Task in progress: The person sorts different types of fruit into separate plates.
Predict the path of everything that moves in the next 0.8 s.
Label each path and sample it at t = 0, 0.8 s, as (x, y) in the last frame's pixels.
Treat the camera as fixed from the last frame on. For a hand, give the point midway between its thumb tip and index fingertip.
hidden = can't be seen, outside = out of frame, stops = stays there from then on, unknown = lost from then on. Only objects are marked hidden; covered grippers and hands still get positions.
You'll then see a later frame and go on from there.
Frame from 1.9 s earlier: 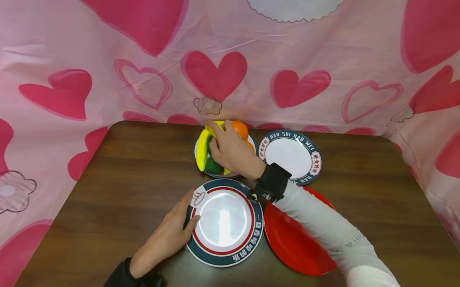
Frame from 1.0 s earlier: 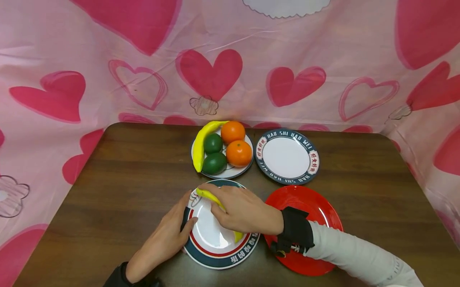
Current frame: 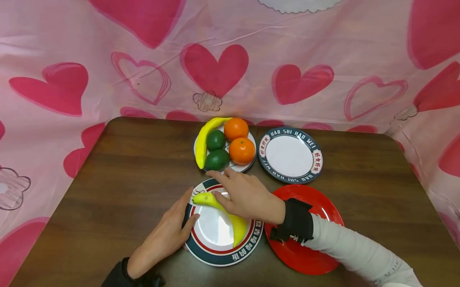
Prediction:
right hand: (206, 186) (192, 134)

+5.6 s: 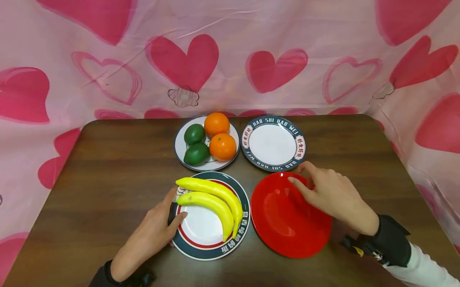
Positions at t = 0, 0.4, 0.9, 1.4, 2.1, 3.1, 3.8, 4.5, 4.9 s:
green avocado: (197, 154) (197, 154) (197, 154) (197, 154) (201, 153) (201, 156) (221, 161) (280, 204) (281, 217)
left hand: (178, 205) (178, 203) (175, 197) (186, 169) (204, 151) (207, 155) (231, 163) (290, 213) (291, 229)
right hand: (293, 181) (319, 188) (312, 198) stops

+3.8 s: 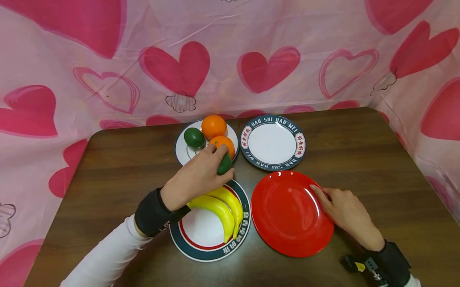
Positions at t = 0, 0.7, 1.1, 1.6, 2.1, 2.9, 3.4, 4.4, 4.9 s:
green avocado: (220, 163) (281, 205) (284, 218) (280, 219) (274, 221) stops
green avocado: (194, 138) (194, 138) (194, 138) (194, 138) (194, 138) (195, 138) (198, 140) (212, 142) (258, 163)
left hand: (228, 164) (289, 211) (292, 228) (289, 226) (236, 167) (198, 138) (202, 142) (220, 144) (268, 170)

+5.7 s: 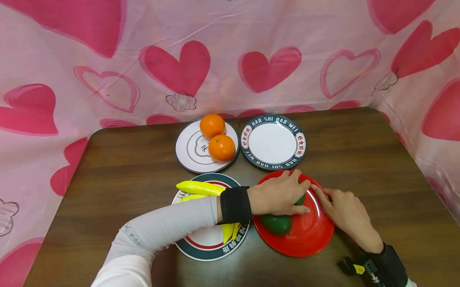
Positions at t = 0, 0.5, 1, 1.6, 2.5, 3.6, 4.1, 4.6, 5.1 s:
orange: (221, 148) (221, 148) (221, 148) (221, 148) (222, 149) (225, 148) (232, 140) (267, 134) (287, 137)
left hand: (306, 202) (306, 202) (298, 196) (285, 197) (229, 140) (235, 149) (244, 142) (278, 136) (296, 139)
right hand: (315, 195) (314, 195) (313, 199) (303, 142) (297, 142) stops

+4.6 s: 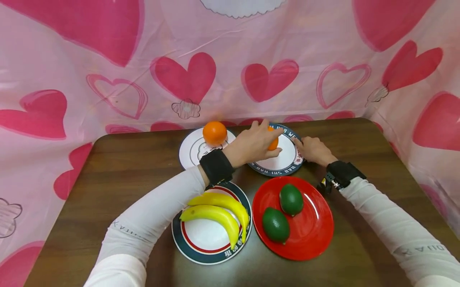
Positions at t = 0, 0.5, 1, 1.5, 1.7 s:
orange: (267, 140) (286, 143) (286, 146) (287, 148) (285, 150)
left hand: (279, 141) (296, 145) (295, 149) (296, 147) (286, 136)

